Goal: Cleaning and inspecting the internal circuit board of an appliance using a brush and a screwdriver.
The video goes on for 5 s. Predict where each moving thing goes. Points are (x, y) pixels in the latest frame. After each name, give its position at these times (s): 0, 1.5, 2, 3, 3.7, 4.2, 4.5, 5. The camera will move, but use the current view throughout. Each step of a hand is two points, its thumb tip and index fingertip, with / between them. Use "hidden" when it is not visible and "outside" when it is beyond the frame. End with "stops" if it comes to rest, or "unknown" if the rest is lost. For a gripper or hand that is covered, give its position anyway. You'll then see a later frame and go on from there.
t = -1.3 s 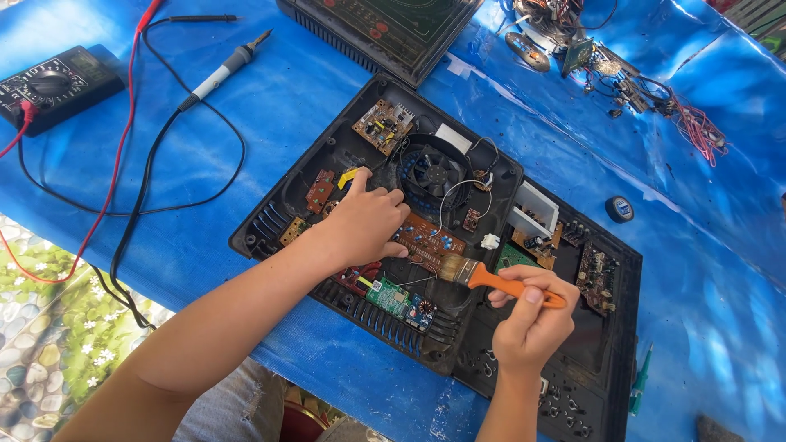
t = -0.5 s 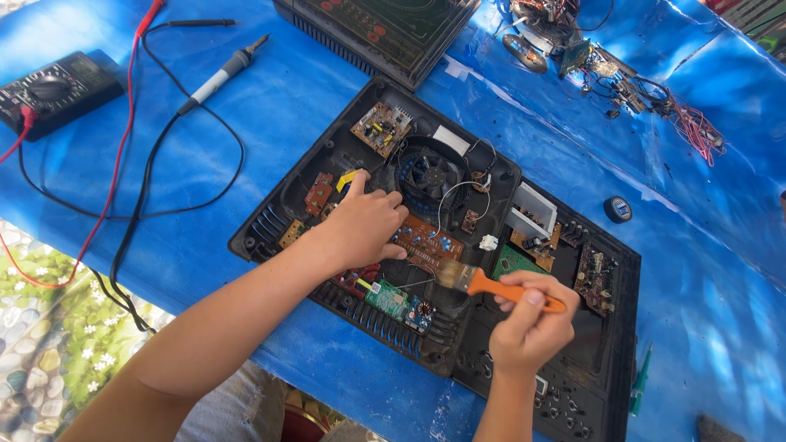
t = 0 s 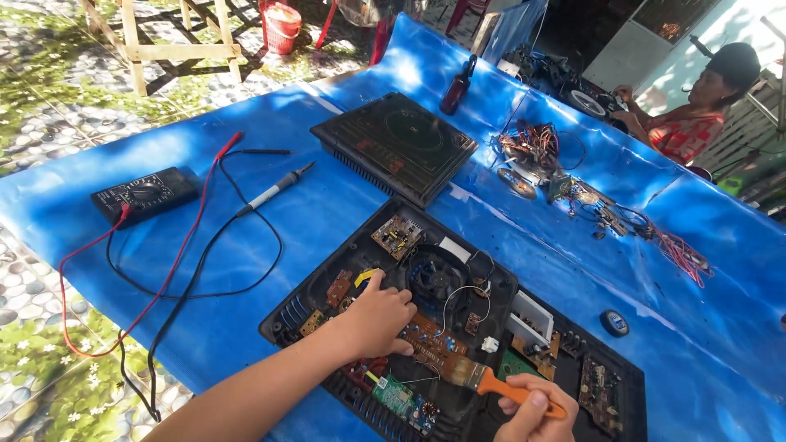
orange-handled paintbrush: (499, 387) (500, 377) (488, 367) (484, 364) (481, 376) (487, 387) (491, 395) (492, 398)
right hand: (537, 383)/(525, 380) (520, 385)/(507, 382) (501, 378)/(489, 376) (501, 377)/(486, 377) (507, 392)/(492, 394) (516, 396)/(506, 394) (521, 402)/(509, 398) (523, 403)/(511, 401)

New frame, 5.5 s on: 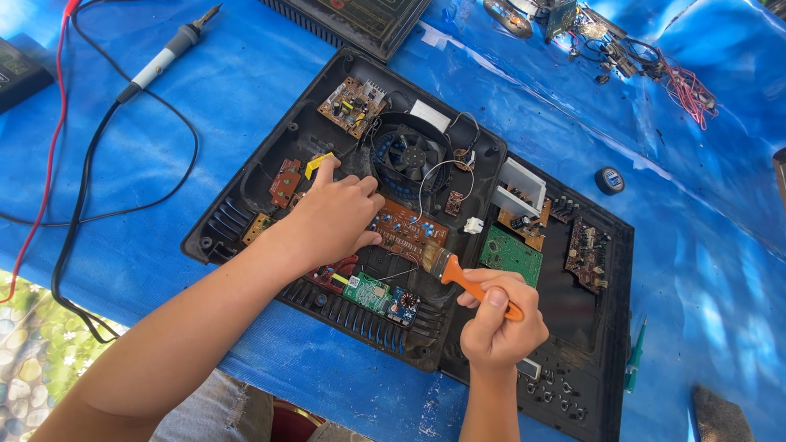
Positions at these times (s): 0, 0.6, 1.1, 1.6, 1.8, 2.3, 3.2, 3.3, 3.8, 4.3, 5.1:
orange-handled paintbrush: (468, 284) (478, 289) (475, 278) (477, 269) (477, 275) (475, 278) (465, 261) (464, 257) (461, 252) (459, 252) (472, 289)
right hand: (499, 290)/(486, 286) (517, 292)/(501, 292) (514, 287)/(499, 283) (511, 276)/(490, 278) (510, 281)/(489, 285) (505, 282)/(486, 286) (479, 276)/(471, 269) (475, 276)/(467, 267) (472, 274)/(462, 265) (471, 274)/(462, 265) (512, 293)/(496, 287)

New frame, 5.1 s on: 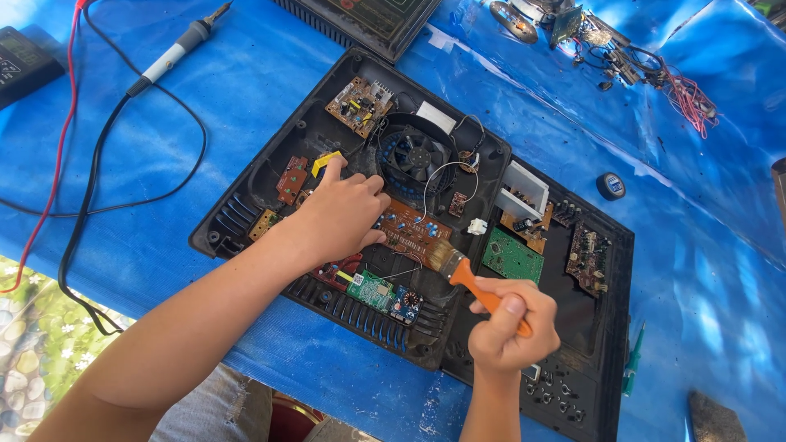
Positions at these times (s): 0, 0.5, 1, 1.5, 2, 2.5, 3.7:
orange-handled paintbrush: (476, 290) (471, 271) (484, 288) (478, 294) (472, 281) (474, 290) (485, 275)
right hand: (517, 294)/(500, 289) (506, 272)/(480, 282) (532, 296)/(505, 305) (525, 286)/(495, 300) (512, 283)/(492, 286) (522, 293)/(503, 297) (497, 286)/(507, 275)

